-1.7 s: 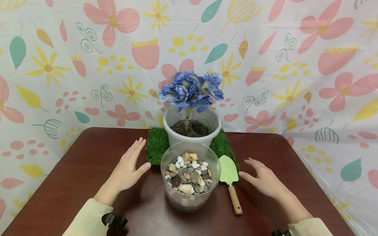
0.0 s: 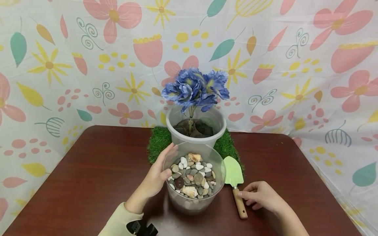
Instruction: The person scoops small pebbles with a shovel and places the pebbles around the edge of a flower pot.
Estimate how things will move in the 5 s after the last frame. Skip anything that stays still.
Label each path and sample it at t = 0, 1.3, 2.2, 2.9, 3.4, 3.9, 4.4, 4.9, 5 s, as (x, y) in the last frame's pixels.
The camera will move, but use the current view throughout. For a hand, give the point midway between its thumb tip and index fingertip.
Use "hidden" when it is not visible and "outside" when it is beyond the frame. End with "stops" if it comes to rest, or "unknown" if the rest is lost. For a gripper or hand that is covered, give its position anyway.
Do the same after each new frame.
green trowel with wooden handle: (235, 183) (240, 178) (254, 163) (254, 149) (238, 153) (228, 156) (222, 158) stops
right hand: (247, 194) (256, 188) (275, 168) (278, 153) (263, 153) (250, 153) (241, 154) (236, 159) (236, 161)

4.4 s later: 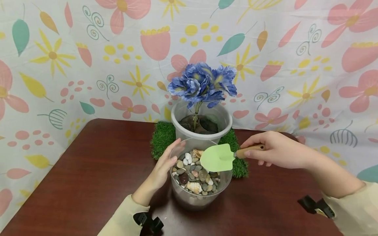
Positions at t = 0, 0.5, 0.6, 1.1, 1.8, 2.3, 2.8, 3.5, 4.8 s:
green trowel with wooden handle: (230, 156) (231, 156) (231, 157) (225, 156) (220, 158) (208, 165) (207, 166) (206, 168) (203, 169)
right hand: (249, 153) (244, 158) (245, 159) (237, 157) (232, 157) (223, 166) (226, 170) (225, 174) (222, 177)

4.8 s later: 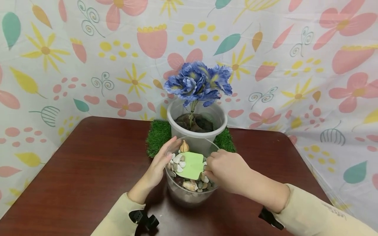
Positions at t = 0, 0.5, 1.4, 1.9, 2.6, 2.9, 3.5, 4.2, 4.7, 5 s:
green trowel with wooden handle: (198, 167) (198, 168) (198, 166) (198, 167) (199, 166) (199, 164) (200, 164) (206, 161) (211, 155) (213, 154)
scoop of white and tan pebbles: (179, 162) (178, 164) (178, 165) (177, 166) (178, 165) (178, 162) (180, 162) (186, 159) (192, 153) (193, 151)
right hand: (217, 174) (216, 175) (216, 173) (214, 174) (212, 172) (213, 170) (213, 170) (220, 166) (225, 162) (227, 159)

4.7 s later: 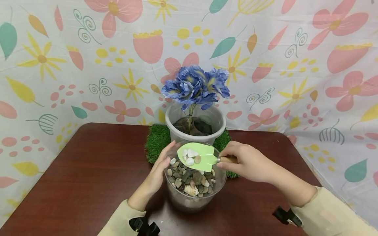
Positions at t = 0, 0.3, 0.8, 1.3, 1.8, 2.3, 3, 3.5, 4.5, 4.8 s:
green trowel with wooden handle: (210, 159) (212, 157) (213, 152) (214, 147) (215, 142) (215, 137) (215, 131) (213, 128) (214, 125) (214, 125)
scoop of white and tan pebbles: (191, 157) (193, 155) (194, 149) (196, 144) (197, 139) (198, 134) (198, 127) (198, 124) (199, 118) (199, 116)
right hand: (225, 164) (226, 162) (227, 157) (229, 151) (229, 146) (229, 142) (228, 135) (227, 133) (228, 132) (230, 132)

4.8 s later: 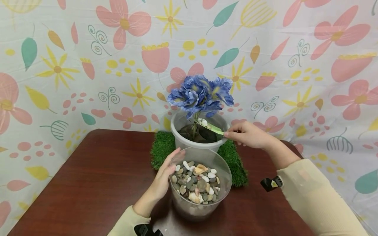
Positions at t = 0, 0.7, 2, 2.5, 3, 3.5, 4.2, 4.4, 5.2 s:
green trowel with wooden handle: (219, 131) (218, 128) (223, 143) (222, 150) (223, 154) (223, 158) (224, 163) (224, 165) (206, 171)
right hand: (234, 139) (236, 137) (236, 148) (237, 153) (238, 158) (239, 162) (240, 168) (242, 170) (225, 173)

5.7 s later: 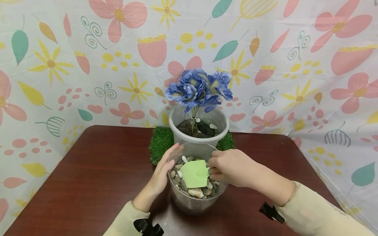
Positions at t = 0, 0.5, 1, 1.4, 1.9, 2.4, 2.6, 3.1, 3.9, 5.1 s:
green trowel with wooden handle: (203, 172) (202, 175) (203, 176) (203, 176) (202, 175) (203, 183) (202, 183) (204, 180) (202, 175) (204, 178)
right hand: (222, 174) (221, 178) (223, 177) (223, 178) (226, 175) (224, 182) (223, 185) (227, 182) (218, 179) (221, 183)

